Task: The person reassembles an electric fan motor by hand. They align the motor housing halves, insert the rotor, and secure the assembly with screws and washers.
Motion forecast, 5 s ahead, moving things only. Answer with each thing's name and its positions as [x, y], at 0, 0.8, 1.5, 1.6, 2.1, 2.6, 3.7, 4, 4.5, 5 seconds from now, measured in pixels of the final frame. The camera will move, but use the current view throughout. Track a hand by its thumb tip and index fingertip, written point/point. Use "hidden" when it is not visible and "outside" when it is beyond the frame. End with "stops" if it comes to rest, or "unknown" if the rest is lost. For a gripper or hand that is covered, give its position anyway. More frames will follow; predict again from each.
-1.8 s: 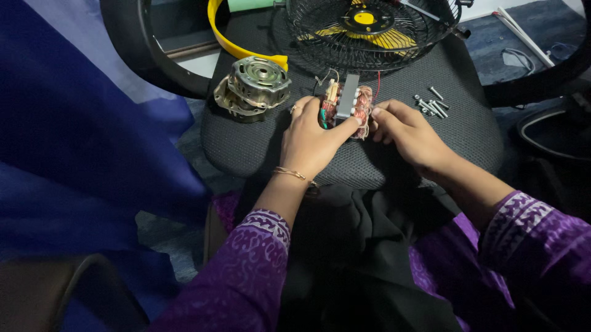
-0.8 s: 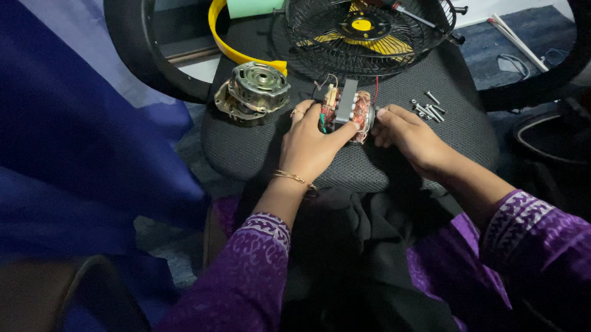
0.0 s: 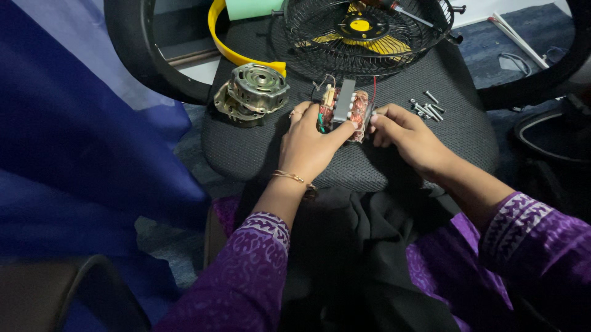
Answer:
copper-wound motor stator with rotor shaft: [344, 109] [344, 114] [345, 112] [346, 112] [346, 112] [345, 113] [351, 122] [344, 111] [332, 90] [346, 106]
metal motor housing half: [258, 88] [258, 88] [258, 88] [258, 88] [258, 88] [263, 84] [334, 71] [362, 89] [388, 93] [400, 107]
left hand: [353, 125]/[323, 108] [305, 122]/[300, 100] [302, 123]/[293, 101] [299, 122]/[292, 99] [300, 124]/[290, 101] [280, 101]/[260, 70] [344, 98]/[302, 58] [371, 120]/[336, 61] [403, 129]/[391, 34] [369, 133]/[325, 79]
right hand: [376, 119]/[369, 125] [390, 118]/[390, 115] [389, 118]/[388, 115] [390, 118]/[388, 115] [389, 118]/[388, 117] [387, 121]/[386, 118] [392, 114]/[388, 118] [423, 86]/[398, 96] [390, 109]/[410, 77] [410, 114]/[392, 88]

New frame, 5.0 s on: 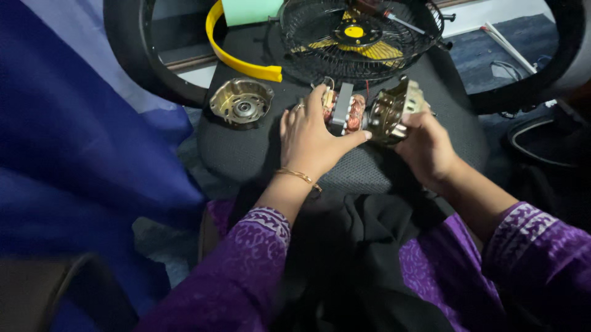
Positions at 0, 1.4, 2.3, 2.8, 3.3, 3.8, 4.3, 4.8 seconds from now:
copper-wound motor stator with rotor shaft: [344, 109] [333, 106] [332, 106] [338, 106] [340, 104] [334, 108] [336, 101] [331, 100]
metal motor housing half: [397, 111] [371, 113] [367, 114] [372, 112] [374, 114] [364, 119] [363, 110] [354, 108]
left hand: [366, 136]/[322, 81] [355, 128]/[315, 84] [349, 133]/[315, 87] [353, 127]/[319, 85] [354, 126]/[321, 79] [345, 124]/[315, 87] [375, 137]/[314, 78] [364, 131]/[309, 75]
right hand: [407, 117]/[389, 91] [365, 142]/[384, 83] [358, 152]/[376, 85] [361, 154]/[378, 83] [357, 155]/[383, 84] [351, 160]/[375, 90] [353, 155]/[378, 86] [352, 153]/[375, 94]

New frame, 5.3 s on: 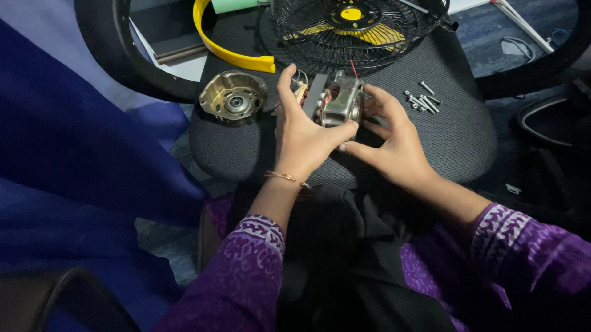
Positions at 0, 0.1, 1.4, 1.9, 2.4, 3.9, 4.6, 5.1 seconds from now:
copper-wound motor stator with rotor shaft: [316, 96] [314, 97] [322, 97] [320, 97] [322, 99] [316, 99] [299, 90] [323, 103]
metal motor housing half: [344, 101] [341, 102] [343, 104] [345, 102] [343, 105] [340, 104] [334, 98] [357, 109]
left hand: [351, 126]/[290, 64] [348, 127]/[288, 67] [351, 136]/[309, 67] [348, 123]/[307, 69] [353, 125]/[307, 78] [336, 122]/[299, 84] [317, 98]/[292, 72] [334, 112]/[325, 78]
right hand: [344, 149]/[366, 86] [342, 149]/[362, 89] [338, 147]/[359, 85] [337, 148]/[361, 83] [337, 149]/[360, 82] [337, 149]/[354, 79] [350, 113]/[354, 72] [371, 108]/[346, 98]

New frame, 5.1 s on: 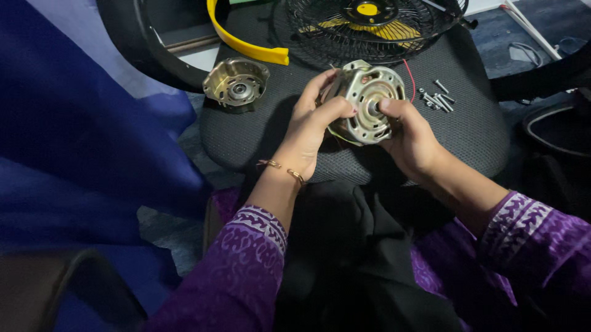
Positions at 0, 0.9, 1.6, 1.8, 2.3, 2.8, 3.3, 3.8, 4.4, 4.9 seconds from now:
copper-wound motor stator with rotor shaft: [338, 97] [347, 114] [363, 116] [369, 111] [367, 123] [365, 124] [365, 121] [370, 114] [342, 58] [364, 99]
metal motor housing half: [372, 104] [381, 110] [391, 85] [397, 73] [380, 85] [378, 83] [375, 83] [385, 73] [360, 74] [369, 126]
left hand: [351, 105]/[341, 71] [366, 90]/[352, 79] [362, 60]/[375, 66] [368, 45]/[379, 58] [365, 58]/[377, 73] [361, 60]/[377, 72] [356, 60]/[371, 71] [370, 59]/[351, 51] [370, 85]/[331, 27] [367, 130]/[378, 69]
right hand: [387, 104]/[360, 93] [399, 104]/[364, 92] [413, 73]/[376, 60] [425, 53]/[382, 55] [402, 69]/[375, 71] [399, 66]/[371, 72] [398, 64]/[367, 68] [410, 59]/[376, 51] [375, 78]/[358, 92] [400, 67]/[353, 122]

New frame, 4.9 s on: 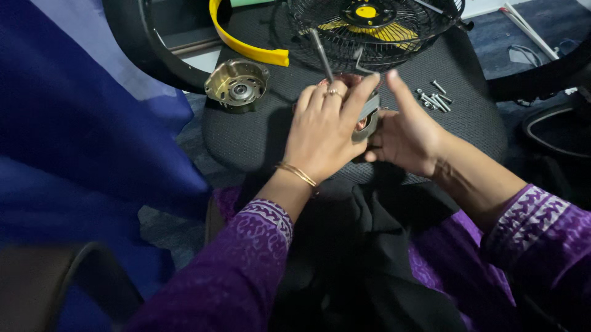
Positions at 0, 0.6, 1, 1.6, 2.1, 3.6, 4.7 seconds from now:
copper-wound motor stator with rotor shaft: [360, 101] [360, 113] [357, 129] stops
metal motor housing half: [366, 127] [375, 144] [355, 150] stops
metal motor housing half: [237, 86] [237, 86] [237, 86] [241, 85] [286, 48] [368, 63] [372, 71]
left hand: [364, 132]/[374, 71] [382, 159]/[384, 92] [298, 103]/[285, 74] [266, 117]/[268, 98] [293, 56]/[289, 39] [344, 55]/[328, 45] [363, 53]/[340, 41]
right hand: [395, 70]/[350, 125] [383, 104]/[379, 124] [391, 97]/[388, 120] [390, 109]/[385, 122] [402, 96]/[399, 104] [418, 42]/[404, 47] [420, 53]/[392, 53]

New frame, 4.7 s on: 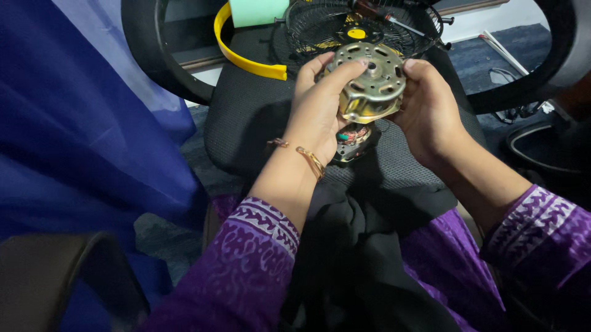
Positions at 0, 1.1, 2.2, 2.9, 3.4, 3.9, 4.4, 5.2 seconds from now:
metal motor housing half: [368, 81] [364, 89] [366, 91] [358, 92] [357, 97] [360, 100] [355, 103] [357, 98]
left hand: [359, 64]/[336, 53] [354, 75]/[322, 73] [345, 90]/[328, 96] [353, 78]/[330, 52] [316, 66]/[321, 61] [310, 70]/[317, 77] [306, 71]/[314, 76] [316, 51]/[312, 51]
right hand: [413, 65]/[386, 65] [398, 75]/[389, 78] [391, 62]/[376, 75] [380, 110]/[395, 64] [382, 106]/[400, 75] [391, 90]/[382, 78] [393, 97]/[377, 83] [369, 123]/[391, 81]

